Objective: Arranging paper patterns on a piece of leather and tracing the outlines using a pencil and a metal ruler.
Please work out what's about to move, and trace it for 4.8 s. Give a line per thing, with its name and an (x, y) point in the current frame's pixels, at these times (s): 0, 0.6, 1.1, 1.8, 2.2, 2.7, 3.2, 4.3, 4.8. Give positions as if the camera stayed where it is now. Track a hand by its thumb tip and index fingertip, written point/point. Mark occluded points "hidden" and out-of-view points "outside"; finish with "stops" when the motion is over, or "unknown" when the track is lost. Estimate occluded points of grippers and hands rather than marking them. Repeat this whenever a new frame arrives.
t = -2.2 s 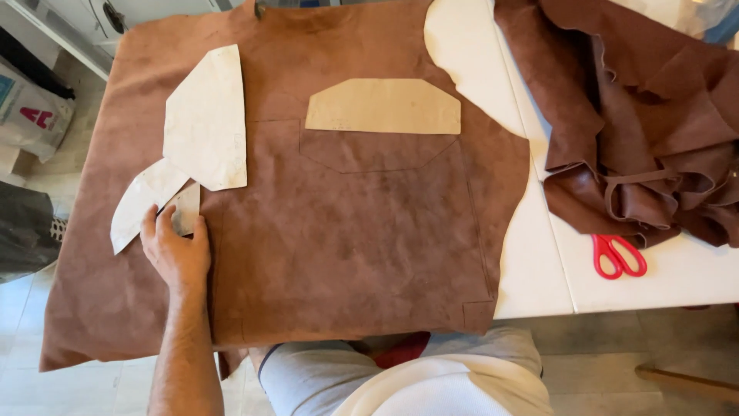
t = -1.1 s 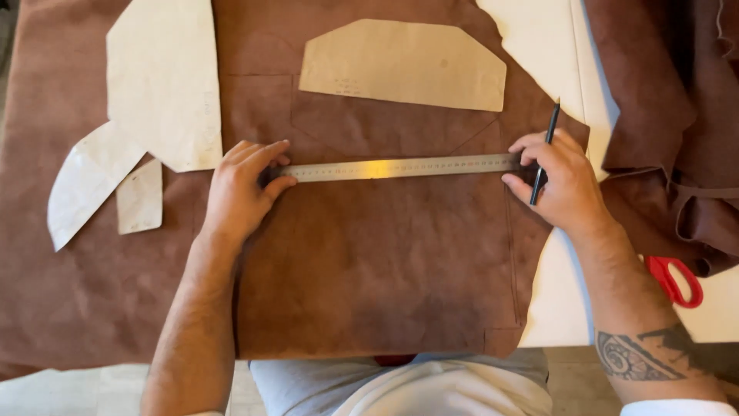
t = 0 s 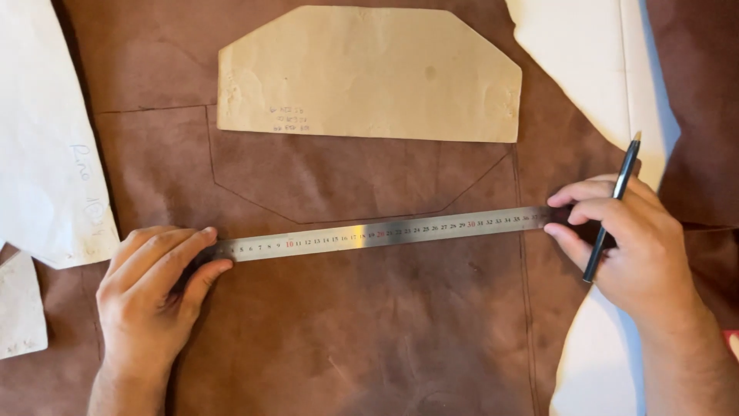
black pencil: (612, 209) (615, 209) (610, 209) (610, 208) (609, 224) (625, 212) (652, 218) (618, 195) (621, 194)
left hand: (226, 253)/(209, 235) (222, 252)/(206, 235) (221, 250)/(208, 233) (222, 252)/(207, 234) (217, 255)/(204, 237) (229, 275)/(234, 267) (278, 290)/(270, 270) (279, 285)/(274, 271) (275, 287)/(272, 277)
right hand: (547, 219)/(579, 227) (546, 221)/(577, 223) (545, 221)/(576, 231) (551, 219)/(577, 227) (554, 219)/(580, 215) (554, 221)/(581, 223) (602, 204)/(591, 182) (561, 190)/(551, 198) (561, 191)/(555, 197)

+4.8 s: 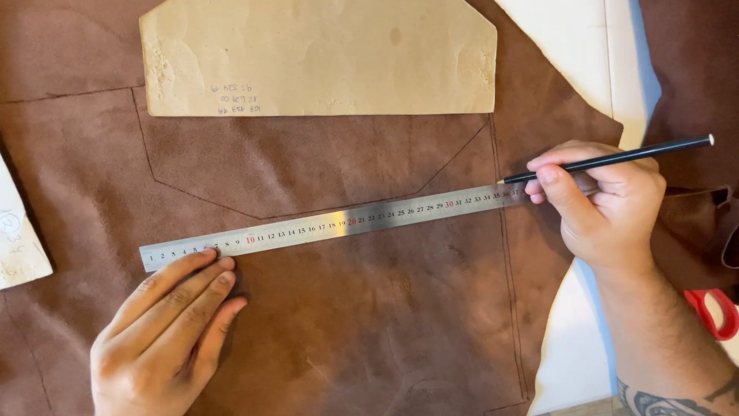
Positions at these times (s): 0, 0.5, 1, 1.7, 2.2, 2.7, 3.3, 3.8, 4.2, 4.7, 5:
metal ruler: (360, 220) (356, 219) (357, 219) (356, 218) (356, 217) (359, 218) (347, 222) (329, 228) (302, 240) stops
black pencil: (605, 159) (608, 156) (602, 156) (596, 160) (597, 160) (600, 159) (484, 177) (306, 201) (186, 219) (171, 217) (170, 217)
left hand: (238, 291)/(234, 279) (174, 250)/(192, 248) (156, 261)/(200, 251) (243, 280)/(222, 251) (250, 283)/(221, 249) (249, 286)/(224, 248) (237, 280)/(213, 251) (249, 284)/(220, 248) (233, 289)/(219, 256) (232, 291)/(232, 268) (225, 297)/(232, 269)
right hand: (543, 160)/(536, 167) (548, 155)/(542, 161) (539, 157)/(532, 162) (533, 157)/(529, 164) (529, 158)/(525, 166) (537, 159)/(533, 166) (431, 180)/(430, 188) (262, 216)/(268, 216) (144, 243)/(155, 237) (130, 239)/(142, 239) (131, 238)/(140, 240)

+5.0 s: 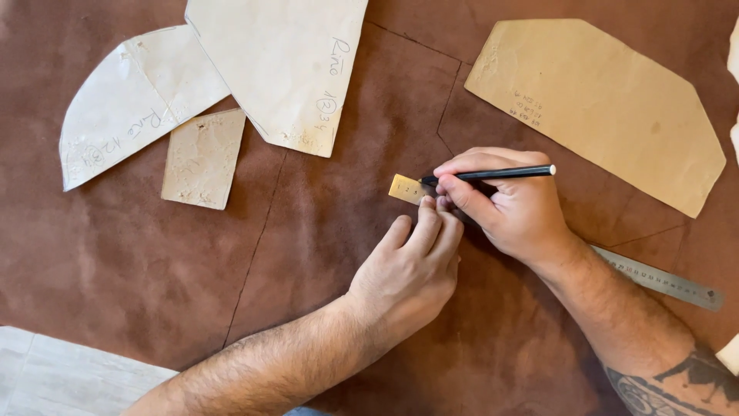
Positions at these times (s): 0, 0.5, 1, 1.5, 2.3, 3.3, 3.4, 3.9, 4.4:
metal ruler: (554, 242) (527, 234) (514, 273) (531, 331) (523, 346) (363, 400) (367, 397) (376, 378) (370, 370)
black pencil: (487, 174) (650, 269) (660, 335) outside outside outside outside (462, 299) (459, 296)
left hand: (443, 252)/(447, 233) (424, 217)/(443, 190) (418, 257)/(417, 232) (416, 255)/(410, 259) outside (359, 399)/(373, 406) (363, 397)/(377, 408) (365, 392)/outside outside
right hand: (443, 173)/(436, 178) (637, 245)/(624, 235) (615, 323)/(641, 316) outside outside outside outside (430, 302)/(444, 295) (428, 292)/(448, 293)

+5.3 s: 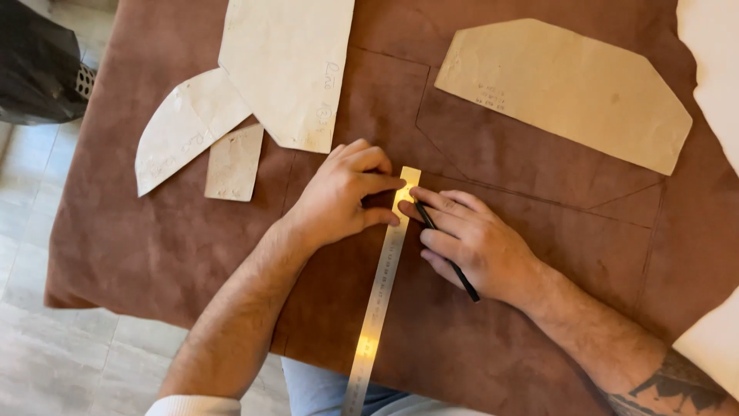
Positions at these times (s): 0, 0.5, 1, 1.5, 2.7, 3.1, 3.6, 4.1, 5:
metal ruler: (373, 326) (372, 307) (374, 308) (372, 300) (371, 301) (370, 303) (370, 303) (367, 305) (374, 331)
black pencil: (446, 250) (440, 245) (498, 187) (480, 194) (478, 197) (478, 197) (479, 197) (485, 182) (503, 149)
left hand: (405, 224)/(399, 186) (400, 224)/(395, 189) (400, 225)/(399, 191) (400, 225)/(397, 191) (400, 225)/(397, 191) (398, 226)/(397, 190) (398, 226)/(396, 191) (394, 223)/(397, 186) (402, 261)/(388, 202)
right hand: (414, 250)/(421, 240) (413, 245)/(420, 239) (453, 182)/(437, 176) (432, 191)/(441, 194) (430, 190)/(439, 196) (430, 191)/(438, 196) (430, 191)/(440, 196) (435, 175)/(434, 164) (465, 159)/(450, 157)

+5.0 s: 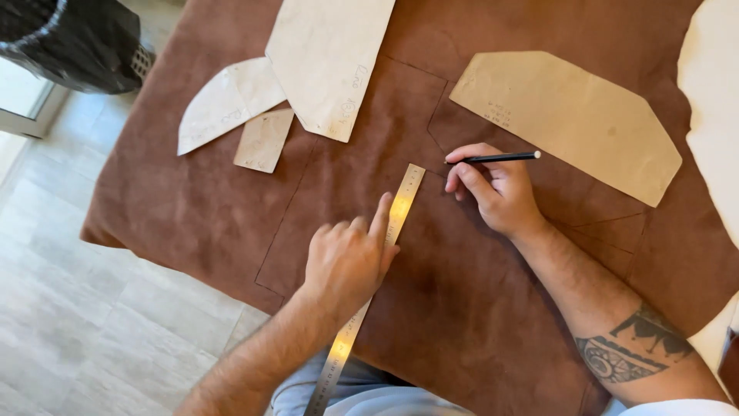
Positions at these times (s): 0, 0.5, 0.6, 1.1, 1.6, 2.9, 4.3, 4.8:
metal ruler: (358, 306) (356, 310) (356, 311) (465, 354) (469, 360) (477, 353) stops
black pencil: (493, 158) (507, 145) (549, 151) (666, 247) (669, 249) (630, 258) (615, 258) (615, 258)
left hand: (393, 249)/(387, 193) (335, 353)/(324, 370) (335, 351)/(339, 381) (439, 411)/outside outside outside stops
right hand: (460, 163)/(447, 160) (474, 158)/(462, 159) (508, 159)/(493, 161) (619, 242)/(605, 237) (622, 244)/(606, 240) (575, 254)/(578, 254) (564, 249)/(568, 252) (565, 248)/(568, 252)

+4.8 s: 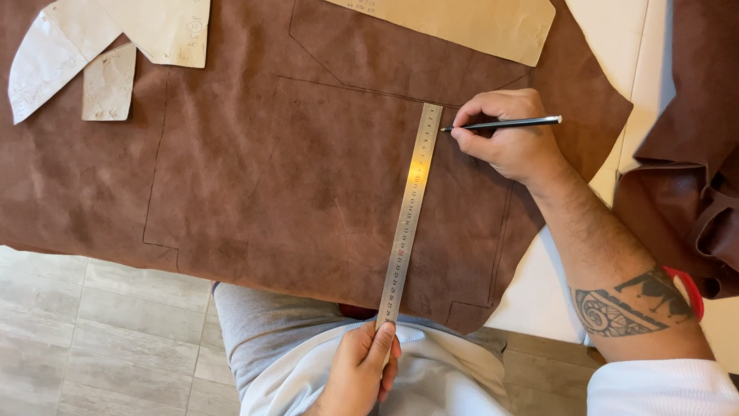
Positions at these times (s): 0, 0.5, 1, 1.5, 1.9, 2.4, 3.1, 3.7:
metal ruler: (400, 259) (451, 270) (455, 273) (464, 271) stops
black pencil: (501, 125) (644, 72) (614, 114) (611, 114) (589, 112) (575, 119) stops
left hand: (389, 325)/(397, 355) (435, 334)/(436, 369) (446, 339)/(451, 370) (455, 337)/(460, 367) (454, 338)/(460, 367) (458, 339)/(467, 370) stops
right hand: (455, 128)/(459, 132) (591, 52)/(600, 56) (559, 106)/(564, 108) (554, 106)/(558, 110) (538, 134)/(535, 131) (526, 137)/(525, 137) stops

